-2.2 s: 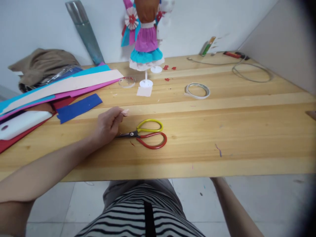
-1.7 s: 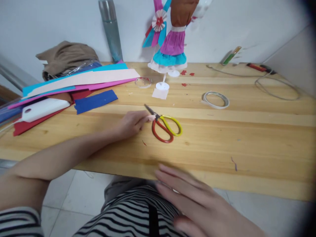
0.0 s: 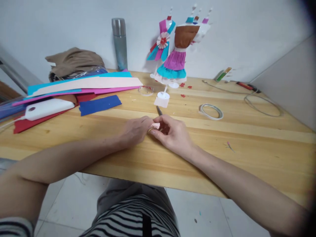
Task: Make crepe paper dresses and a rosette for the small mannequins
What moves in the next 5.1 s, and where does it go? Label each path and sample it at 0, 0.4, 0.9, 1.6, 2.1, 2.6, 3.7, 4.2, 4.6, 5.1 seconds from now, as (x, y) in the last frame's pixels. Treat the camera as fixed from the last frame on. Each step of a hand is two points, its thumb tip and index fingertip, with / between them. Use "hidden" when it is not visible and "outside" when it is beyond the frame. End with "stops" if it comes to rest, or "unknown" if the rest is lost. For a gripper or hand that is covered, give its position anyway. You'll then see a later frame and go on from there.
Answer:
left hand: (151, 130)/(152, 131) (149, 131)/(147, 133) (156, 130)/(153, 130) (152, 127)/(152, 126) (151, 126)/(152, 127) (150, 124)/(148, 128) (147, 125)/(145, 128) (146, 125)/(148, 126) (146, 125)/(146, 128) (144, 124)/(145, 128)
right hand: (150, 130)/(152, 125) (153, 127)/(158, 132) (156, 128)/(160, 133) (157, 127)/(161, 132) (154, 132)/(156, 125) (155, 126)/(153, 129) (152, 125)/(152, 129) (154, 123)/(151, 126) (154, 121)/(153, 125) (166, 114)/(164, 115)

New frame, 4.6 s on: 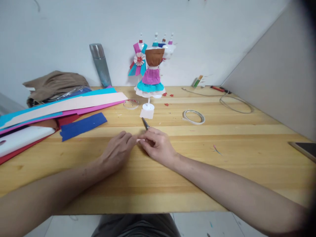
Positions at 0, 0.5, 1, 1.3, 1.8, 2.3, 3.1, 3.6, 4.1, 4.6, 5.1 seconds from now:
thin white tape roll: (194, 117) (194, 117) (182, 113) (171, 101) (164, 83) (158, 83) (159, 83) (150, 89) (148, 96) (150, 101) (152, 107)
small pleated pale pink crepe paper: (140, 140) (138, 139) (135, 136) (135, 78) (147, 64) (140, 68) (140, 71) (133, 68) (141, 80) (147, 100) (149, 112)
left hand: (133, 143)/(134, 145) (131, 142)/(133, 145) (131, 135)/(128, 145) (139, 77)/(133, 101) (153, 60)/(146, 83) (148, 63)/(141, 87) (148, 71)/(140, 91) (143, 62)/(135, 87) (129, 86)/(135, 93) (140, 106)/(142, 112) (150, 115)/(143, 125)
right hand: (140, 139)/(139, 142) (150, 129)/(149, 130) (182, 116)/(178, 118) (188, 97)/(179, 101) (185, 81)/(176, 82) (175, 80)/(169, 82) (177, 78)/(171, 80) (156, 91)/(152, 93) (148, 94)/(148, 105) (153, 99)/(154, 108) (149, 101)/(150, 107)

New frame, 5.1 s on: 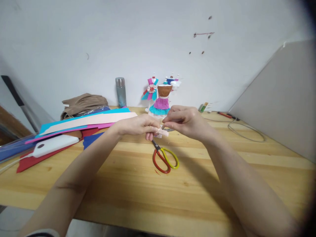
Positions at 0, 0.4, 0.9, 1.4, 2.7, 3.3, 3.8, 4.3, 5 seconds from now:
thin white tape roll: (165, 128) (165, 127) (165, 126) (158, 131) (160, 148) (159, 144) (160, 130) (151, 133) (152, 139)
small pleated pale pink crepe paper: (162, 132) (163, 124) (160, 110) (158, 110) (162, 114) (159, 114) (160, 109) (160, 109) (164, 114)
left hand: (164, 134)/(157, 141) (165, 125)/(158, 132) (163, 109)/(157, 119) (151, 109)/(154, 114) (159, 115)/(163, 114) (160, 123)/(160, 112) (164, 119)/(161, 116) (162, 118)/(160, 116) (165, 118)/(161, 118)
right hand: (163, 123)/(163, 128) (161, 120)/(164, 123) (159, 118)/(162, 121) (155, 121)/(151, 118) (161, 114)/(162, 109) (162, 117)/(162, 109) (163, 113)/(165, 106) (163, 114)/(165, 107) (168, 110)/(168, 110)

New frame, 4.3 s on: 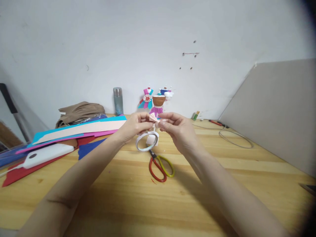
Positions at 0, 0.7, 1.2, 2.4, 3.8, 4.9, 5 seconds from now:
thin white tape roll: (147, 142) (147, 147) (151, 148) (149, 144) (154, 153) (151, 159) (147, 160)
small pleated pale pink crepe paper: (155, 118) (158, 124) (158, 123) (151, 116) (159, 118) (149, 128) (146, 131)
left hand: (157, 127)/(155, 125) (159, 127)/(155, 127) (160, 126)/(156, 127) (161, 120)/(154, 124) (160, 116)/(160, 125) (144, 121)/(146, 125) (149, 124)/(148, 130)
right hand: (157, 123)/(160, 117) (162, 120)/(162, 120) (164, 121)/(166, 125) (160, 130)/(151, 115) (166, 119)/(166, 124) (154, 128)/(154, 131) (153, 130)/(152, 133)

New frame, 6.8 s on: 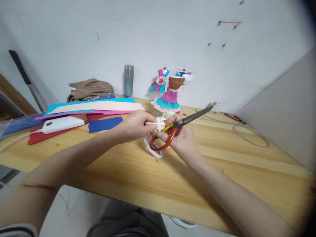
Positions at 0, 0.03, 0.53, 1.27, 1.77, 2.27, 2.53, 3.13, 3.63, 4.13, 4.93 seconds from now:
scissors with red and yellow handles: (174, 128) (174, 127) (176, 119) (181, 116) (176, 125) (179, 118) (181, 120) (170, 134) (173, 133) (191, 138) (178, 138)
small pleated pale pink crepe paper: (157, 124) (157, 125) (158, 121) (159, 125) (157, 132) (156, 133) (156, 134) (157, 134) (156, 130) (155, 122) (157, 126)
left hand: (157, 129)/(156, 135) (158, 129)/(156, 135) (158, 123)/(153, 131) (159, 128)/(152, 135) (159, 135)/(149, 141) (152, 134)/(144, 134) (152, 135)/(144, 136) (153, 136)/(146, 138) (153, 129)/(149, 135) (149, 123)/(148, 123) (152, 126)/(152, 128)
right hand: (152, 132)/(168, 126) (154, 131)/(168, 126) (165, 122)/(169, 117) (167, 122)/(172, 114) (159, 137)/(168, 127) (162, 129)/(171, 121) (162, 128)/(171, 122) (157, 134)/(164, 135) (159, 133)/(164, 131) (181, 148)/(172, 139) (169, 146)/(172, 146)

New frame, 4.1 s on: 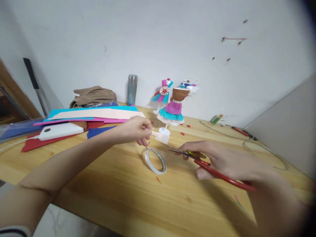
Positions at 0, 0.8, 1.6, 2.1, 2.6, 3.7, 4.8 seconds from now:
scissors with red and yellow handles: (200, 161) (184, 157) (181, 167) (164, 189) stops
thin white tape roll: (156, 161) (157, 164) (153, 158) (153, 158) hidden (179, 160) (179, 160)
small pleated pale pink crepe paper: (158, 136) (159, 141) (157, 136) (152, 131) (153, 130) (163, 136) (164, 148)
left hand: (151, 136)/(149, 136) (154, 141)/(154, 142) (149, 134)/(147, 136) (146, 130)/(145, 132) (147, 128)/(145, 131) (168, 139)/(162, 141) (169, 150)/(162, 150)
right hand: (187, 170)/(176, 157) (172, 164)/(175, 165) (176, 184)/(164, 159) (168, 191)/(160, 185) unknown

